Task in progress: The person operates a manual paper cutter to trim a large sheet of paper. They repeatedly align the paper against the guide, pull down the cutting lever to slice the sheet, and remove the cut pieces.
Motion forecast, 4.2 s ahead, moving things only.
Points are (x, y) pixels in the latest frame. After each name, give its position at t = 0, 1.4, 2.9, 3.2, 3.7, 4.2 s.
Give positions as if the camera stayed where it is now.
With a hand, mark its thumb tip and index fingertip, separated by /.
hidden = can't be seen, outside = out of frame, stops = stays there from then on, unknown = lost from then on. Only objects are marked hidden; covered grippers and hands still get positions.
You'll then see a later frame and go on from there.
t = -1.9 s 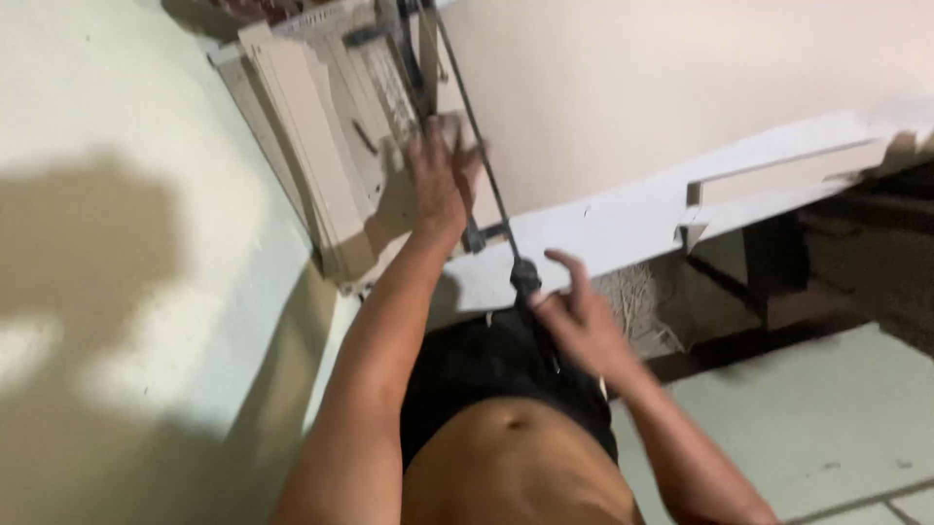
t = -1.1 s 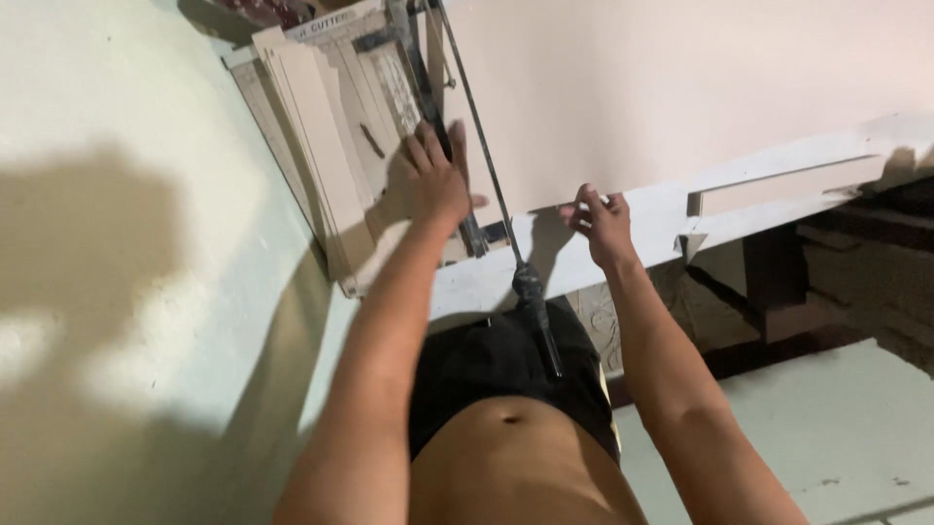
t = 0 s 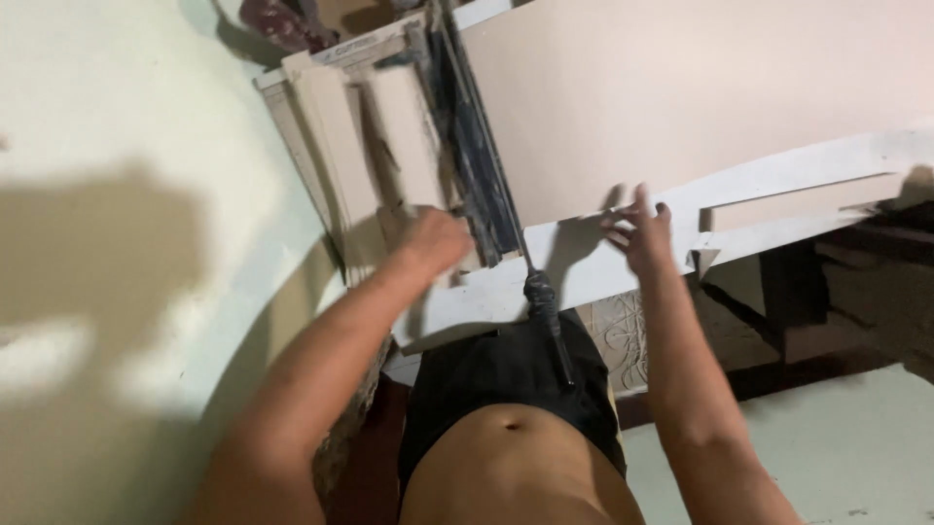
large beige paper sheet: (700, 95) (679, 99) (679, 99) (679, 99) (700, 112) (671, 109)
beige paper strip: hidden hidden (471, 129) (473, 130) (354, 171) (350, 170)
left hand: (455, 245)/(446, 259) (486, 216)/(482, 158) (485, 208)/(464, 134) (503, 181)/(492, 151) (407, 230)/(408, 230) (487, 205)/(465, 134)
right hand: (644, 181)/(660, 204) (583, 290)/(565, 246) (530, 305)/(538, 260) (547, 327)/(572, 256) (636, 217)/(645, 220) (576, 225)/(579, 234)

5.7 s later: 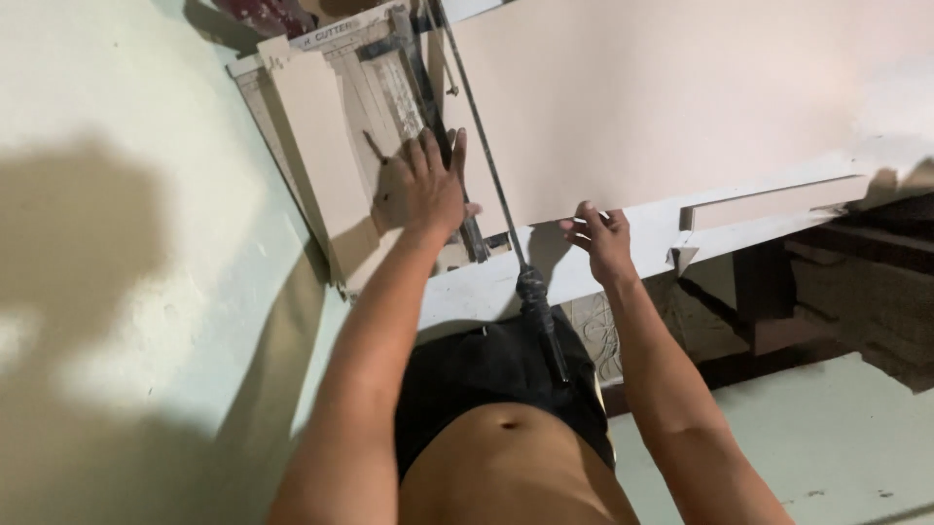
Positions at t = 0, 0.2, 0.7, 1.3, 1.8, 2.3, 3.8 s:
large beige paper sheet: (657, 99) (654, 100) (656, 90) (670, 103) (645, 97) (633, 111) (625, 121)
beige paper strip: hidden hidden (461, 122) (355, 156) (361, 149) stops
left hand: (478, 209)/(459, 135) (478, 211)/(455, 135) (479, 208)/(457, 132) (416, 232)/(414, 230) (476, 202)/(445, 128) (470, 204)/(447, 125) (471, 217)/(454, 142)
right hand: (585, 204)/(586, 205) (558, 215)/(560, 240) (514, 299)/(528, 258) (612, 211)/(625, 216) (558, 202)/(560, 228) (504, 324)/(529, 273) (567, 215)/(567, 217)

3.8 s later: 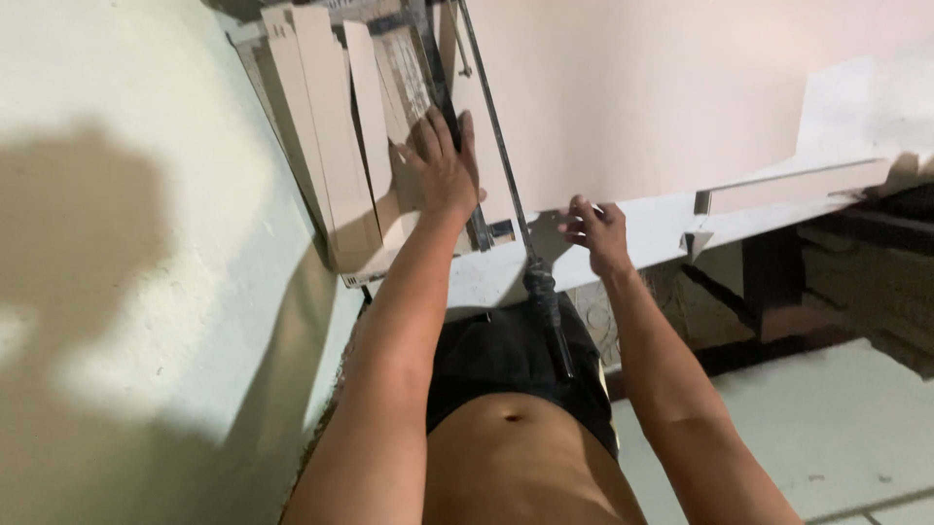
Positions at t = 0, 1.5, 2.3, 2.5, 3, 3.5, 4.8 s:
large beige paper sheet: (642, 95) (648, 110) (636, 93) (636, 93) (636, 93) (636, 93) (623, 97)
beige paper strip: hidden hidden (476, 104) (476, 104) (381, 136) (363, 112) hidden
left hand: (480, 195)/(463, 116) (436, 182)/(441, 145) (479, 196)/(468, 119) (477, 192)/(468, 122) (409, 240)/(410, 244) (378, 128)/(301, 94) (483, 188)/(464, 109)
right hand: (578, 195)/(578, 197) (609, 216)/(613, 217) (528, 288)/(536, 240) (522, 309)/(548, 249) (559, 249)/(564, 217) (622, 195)/(643, 202) (570, 199)/(571, 219)

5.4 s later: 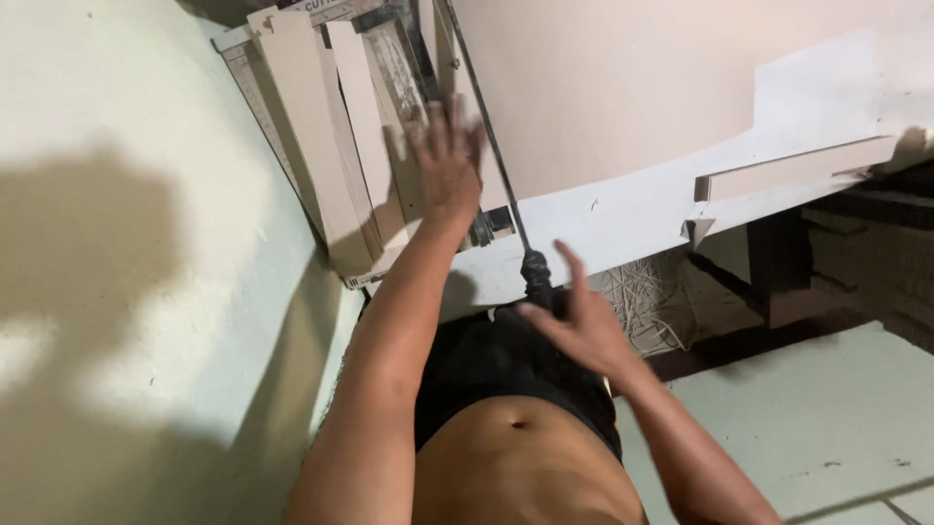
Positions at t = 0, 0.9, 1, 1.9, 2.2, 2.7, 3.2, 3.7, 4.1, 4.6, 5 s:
large beige paper sheet: (616, 82) (758, 130) (736, 120) (647, 81) (613, 108) (598, 95) (608, 87) (608, 87) (610, 95) (593, 99) (598, 93)
stack of beige paper strips: (317, 139) (306, 113) (309, 104) (310, 121) (313, 135) stops
beige paper strip: hidden hidden hidden hidden hidden hidden (465, 107) (427, 125) (312, 135) stops
left hand: (459, 176)/(475, 118) (369, 174)/(294, 135) (361, 177)/(298, 153) (367, 196)/(304, 173) (392, 190)/(353, 144) (479, 190)/(453, 110) (475, 189)/(455, 110) (469, 220)/(473, 213) (393, 208)/(406, 200) (478, 188)/(455, 106) (480, 187)/(457, 107)
right hand: (524, 301)/(553, 239) (852, 134)/(855, 125) unknown

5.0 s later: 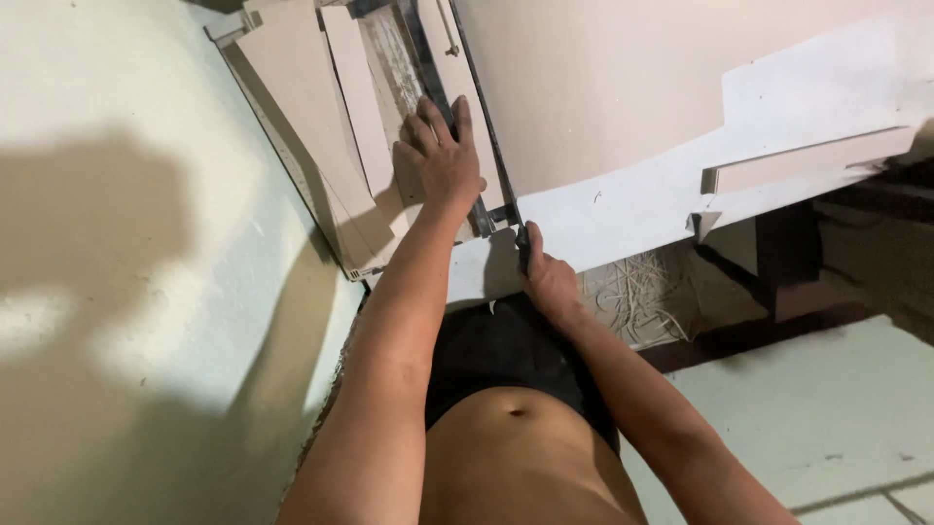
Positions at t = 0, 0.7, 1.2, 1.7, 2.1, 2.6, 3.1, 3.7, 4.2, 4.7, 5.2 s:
large beige paper sheet: (601, 80) (604, 66) (600, 67) (586, 90) (587, 100) (585, 83) (585, 83) (564, 79) (572, 87) stops
beige paper strip: (466, 90) (314, 131) hidden hidden hidden hidden hidden hidden hidden hidden hidden
beige paper strip: hidden hidden hidden hidden hidden (464, 95) (426, 128) hidden hidden hidden hidden
beige paper strip: hidden hidden hidden hidden hidden hidden hidden hidden (466, 101) (459, 98) (324, 117)
left hand: (479, 178)/(455, 94) (427, 212)/(427, 227) (373, 184)/(354, 154) (377, 155)/(330, 106) (475, 176)/(449, 95) (465, 172)/(452, 97) (484, 200)/(474, 215) (476, 178)/(455, 102) (469, 174)/(454, 91) (498, 169)/(499, 173) (398, 186)/(411, 171)
right hand: (517, 270)/(531, 222) (484, 162)/(480, 147) (578, 149)/(582, 152) (587, 190)/(593, 190) (567, 180)/(565, 194) (514, 266)/(524, 228) (586, 190)/(593, 193) (578, 173)/(578, 184) (506, 282)/(532, 230) (568, 249)/(556, 235) (600, 181)/(607, 189)

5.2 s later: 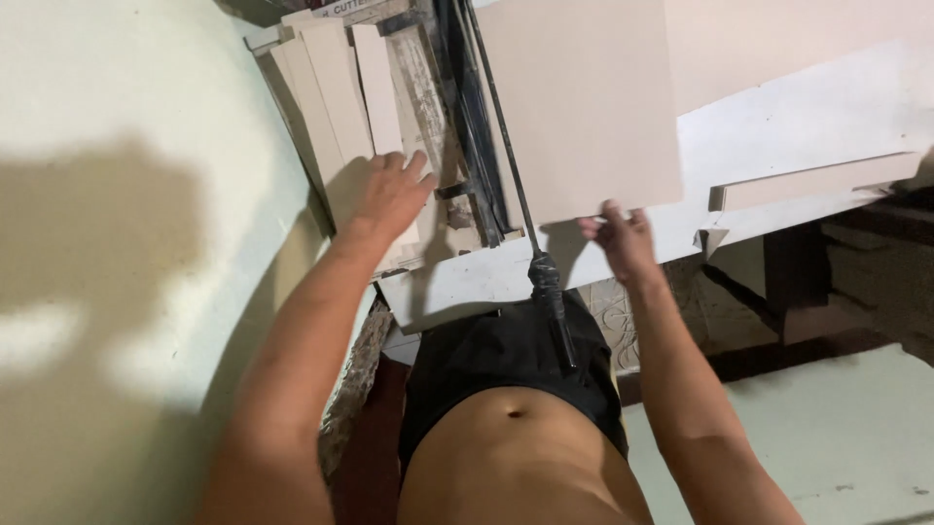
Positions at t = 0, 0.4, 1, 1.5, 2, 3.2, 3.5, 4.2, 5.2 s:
large beige paper sheet: (584, 108) (560, 104) (570, 97) (566, 88) (546, 100) (549, 94) (550, 109) (533, 95) (551, 100)
beige paper strip: hidden hidden (480, 101) (396, 130) hidden hidden hidden hidden hidden
beige paper strip: hidden hidden hidden hidden hidden (435, 128) (349, 133) hidden hidden
left hand: (416, 195)/(429, 181) (492, 187)/(470, 103) (492, 185)/(476, 105) (443, 216)/(435, 227) (485, 185)/(472, 130) (479, 216)/(474, 223) (440, 206)/(451, 192) (494, 188)/(475, 112) (412, 212)/(423, 215)
right hand: (609, 198)/(616, 206) (576, 189)/(574, 208) (527, 283)/(542, 240) (620, 166)/(663, 123) (622, 178)/(629, 141) (598, 179)/(627, 134) (616, 186)/(626, 154) (521, 297)/(566, 223) (608, 185)/(613, 163)

